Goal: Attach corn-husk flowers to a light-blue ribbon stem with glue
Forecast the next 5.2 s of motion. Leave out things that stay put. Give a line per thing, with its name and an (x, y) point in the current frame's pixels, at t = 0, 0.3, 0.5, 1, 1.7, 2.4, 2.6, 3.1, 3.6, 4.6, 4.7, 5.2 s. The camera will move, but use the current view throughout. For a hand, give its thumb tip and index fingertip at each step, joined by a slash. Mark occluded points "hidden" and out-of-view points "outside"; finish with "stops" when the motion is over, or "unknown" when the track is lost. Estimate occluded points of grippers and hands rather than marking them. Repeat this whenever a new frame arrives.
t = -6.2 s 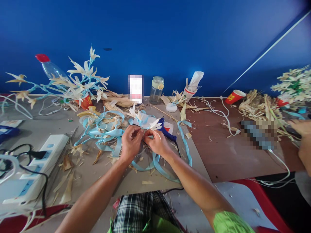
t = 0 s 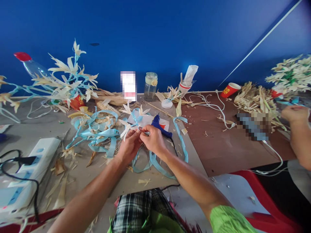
light-blue stem with corn-husk flowers: (135, 123) (132, 124) (130, 123) (130, 123) (135, 122) (127, 123) (128, 123) (131, 122) (124, 120) (130, 122) stops

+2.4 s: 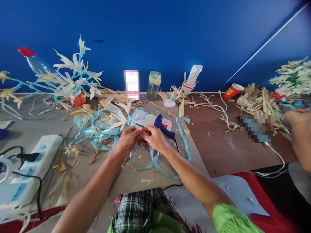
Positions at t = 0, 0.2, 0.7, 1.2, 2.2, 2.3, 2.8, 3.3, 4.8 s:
left hand: (143, 128)/(140, 132) (144, 128)/(141, 132) (141, 127)/(143, 124) (134, 124)/(135, 124) (138, 125)/(136, 128) (139, 126)/(138, 127) (138, 126)/(139, 126) (138, 126)/(139, 127) (141, 127)/(141, 128)

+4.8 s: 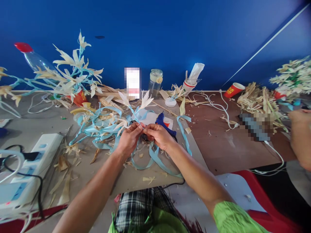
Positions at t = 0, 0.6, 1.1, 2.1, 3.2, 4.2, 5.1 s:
light-blue stem with corn-husk flowers: (135, 118) (135, 119) (136, 119) (140, 123) (134, 116) (135, 117) (136, 122)
long light-blue ribbon: (155, 157) (155, 155) (155, 153) (174, 135) (167, 138) (161, 138) (174, 147)
single corn-husk flower: hidden hidden hidden hidden (179, 90) (172, 91) (151, 111)
left hand: (143, 126)/(143, 127) (142, 125)/(141, 130) (142, 128)/(141, 131) (146, 134)/(144, 135) (141, 127)/(140, 129) (141, 127)/(140, 129) (143, 130)/(141, 134)
right hand: (143, 130)/(145, 132) (144, 132)/(147, 132) (146, 130)/(147, 130) (219, 142)/(213, 131) (177, 100)/(174, 101) (171, 96)/(171, 100) (143, 128)/(145, 130)

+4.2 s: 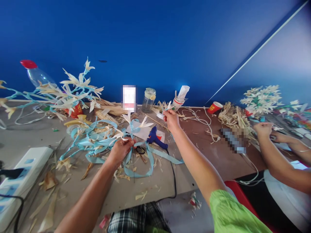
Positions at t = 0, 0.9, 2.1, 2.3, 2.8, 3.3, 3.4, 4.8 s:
long light-blue ribbon: (155, 151) (166, 161) (169, 159) (169, 159) (163, 158) (168, 157) (168, 157) hidden
blue hot glue gun: (155, 137) (155, 137) (155, 137) (155, 137) (153, 135) (155, 134) (157, 134) (157, 150)
single corn-husk flower: (164, 108) (146, 126) (144, 123) (146, 123) (143, 121) (141, 120) (141, 120) hidden
right hand: (163, 112)/(163, 116) (138, 141)/(140, 144) (140, 141)/(142, 144) (139, 143)/(140, 144) (154, 138)/(157, 137) (157, 140)/(159, 140) (159, 139)/(159, 138) (152, 157)/(150, 157)

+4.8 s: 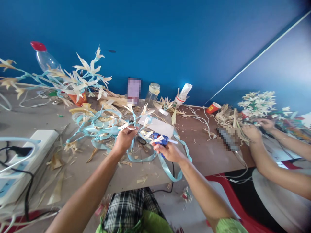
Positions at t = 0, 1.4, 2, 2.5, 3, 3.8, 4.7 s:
long light-blue ribbon: hidden (165, 166) (165, 165) (165, 161) (164, 159) (162, 162) (161, 161)
blue hot glue gun: (160, 139) (161, 139) (163, 139) (170, 132) (166, 128) stops
single corn-husk flower: hidden (146, 113) (149, 112) (150, 110) (151, 112) (142, 122) (146, 119)
right hand: (155, 145)/(152, 146) (155, 145)/(158, 150) (158, 144)/(160, 151) (164, 136)/(166, 135) (147, 131)/(144, 132) (142, 133)/(142, 134) (143, 132)/(143, 136)

